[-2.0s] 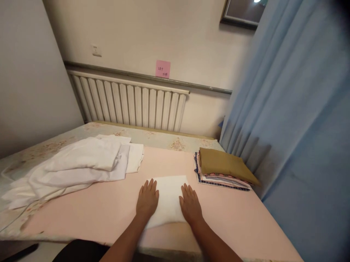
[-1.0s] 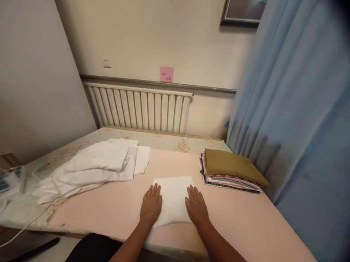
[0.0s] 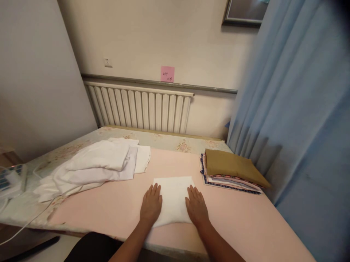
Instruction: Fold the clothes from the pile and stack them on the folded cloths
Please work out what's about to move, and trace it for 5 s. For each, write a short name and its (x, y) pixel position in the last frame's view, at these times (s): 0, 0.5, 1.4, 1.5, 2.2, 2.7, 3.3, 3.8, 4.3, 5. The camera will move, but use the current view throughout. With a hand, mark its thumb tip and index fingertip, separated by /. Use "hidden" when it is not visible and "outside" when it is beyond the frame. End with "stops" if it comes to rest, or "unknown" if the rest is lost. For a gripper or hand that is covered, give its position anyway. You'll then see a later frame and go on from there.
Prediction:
left hand: (159, 196)/(160, 186) (159, 195)/(160, 186) (159, 195)/(160, 186) (159, 195)/(160, 186) (159, 195)/(160, 186) (158, 194)/(156, 185) (147, 185)/(149, 184) (150, 190)/(151, 191) (151, 198)/(152, 191) (150, 192)/(152, 191)

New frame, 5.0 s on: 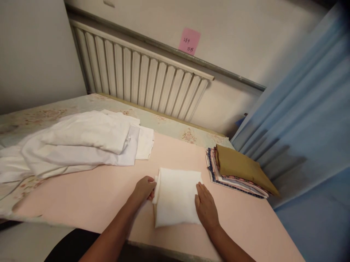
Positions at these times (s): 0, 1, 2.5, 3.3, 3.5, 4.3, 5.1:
left hand: (155, 184)/(156, 182) (155, 181)/(159, 173) (155, 183)/(158, 177) (155, 191)/(156, 185) (153, 191)/(155, 185) (162, 190)/(162, 180) (164, 180)/(160, 167)

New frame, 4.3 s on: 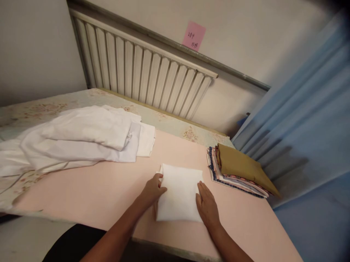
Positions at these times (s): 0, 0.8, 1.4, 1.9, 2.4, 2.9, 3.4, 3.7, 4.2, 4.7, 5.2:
left hand: (163, 187)/(163, 177) (165, 177)/(162, 164) (165, 179)/(159, 162) (163, 180)/(158, 162) (165, 181)/(161, 166) (162, 192)/(161, 170) (160, 193)/(158, 173) (161, 206)/(154, 184) (158, 202)/(154, 185) (186, 188)/(186, 177) (181, 187)/(179, 175)

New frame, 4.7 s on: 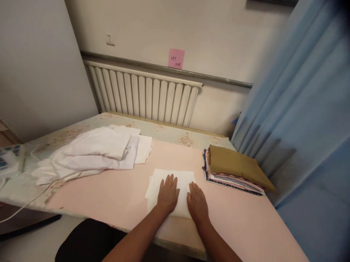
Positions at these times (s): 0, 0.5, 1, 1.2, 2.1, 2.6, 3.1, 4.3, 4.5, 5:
left hand: (176, 188)/(177, 178) (172, 188)/(171, 178) (169, 187)/(167, 177) (169, 186)/(167, 176) (169, 187)/(167, 176) (169, 187)/(167, 176) (169, 187)/(167, 177) (169, 186)/(167, 177) (169, 186)/(167, 177) (166, 187)/(167, 177)
right hand: (191, 193)/(189, 184) (191, 194)/(190, 184) (191, 194)/(189, 185) (191, 194)/(189, 185) (191, 194)/(189, 185) (190, 194)/(189, 185) (190, 194)/(189, 185) (190, 194)/(189, 185) (191, 193)/(189, 185) (173, 189)/(169, 179)

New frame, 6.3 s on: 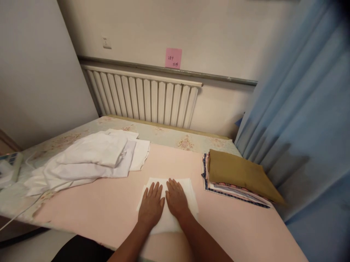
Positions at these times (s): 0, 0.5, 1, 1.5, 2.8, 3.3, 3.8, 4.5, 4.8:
left hand: (162, 197)/(163, 186) (162, 198)/(163, 186) (163, 197)/(163, 186) (162, 198)/(162, 186) (173, 190)/(173, 181) (163, 190)/(162, 180) (160, 190)/(160, 180) stops
right hand: (168, 191)/(166, 182) (171, 190)/(170, 181) (175, 190)/(174, 182) (179, 194)/(180, 184) (180, 195)/(181, 185) (180, 196)/(181, 186) (170, 189)/(170, 180) (173, 189)/(173, 181) (181, 193)/(182, 184)

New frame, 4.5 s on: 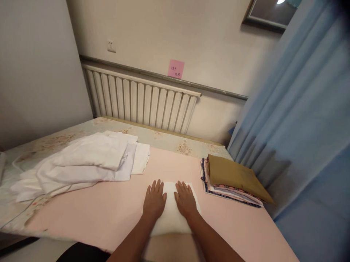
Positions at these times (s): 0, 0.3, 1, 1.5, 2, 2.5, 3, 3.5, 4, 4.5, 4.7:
left hand: (164, 193)/(164, 183) (164, 192)/(164, 183) (175, 193)/(174, 183) (160, 199)/(161, 188) (171, 209)/(171, 198) (170, 211)/(171, 199) stops
right hand: (176, 192)/(176, 184) (185, 195)/(185, 187) (185, 195)/(186, 186) (187, 200)/(187, 190) (178, 212)/(175, 201) (180, 215)/(178, 204) stops

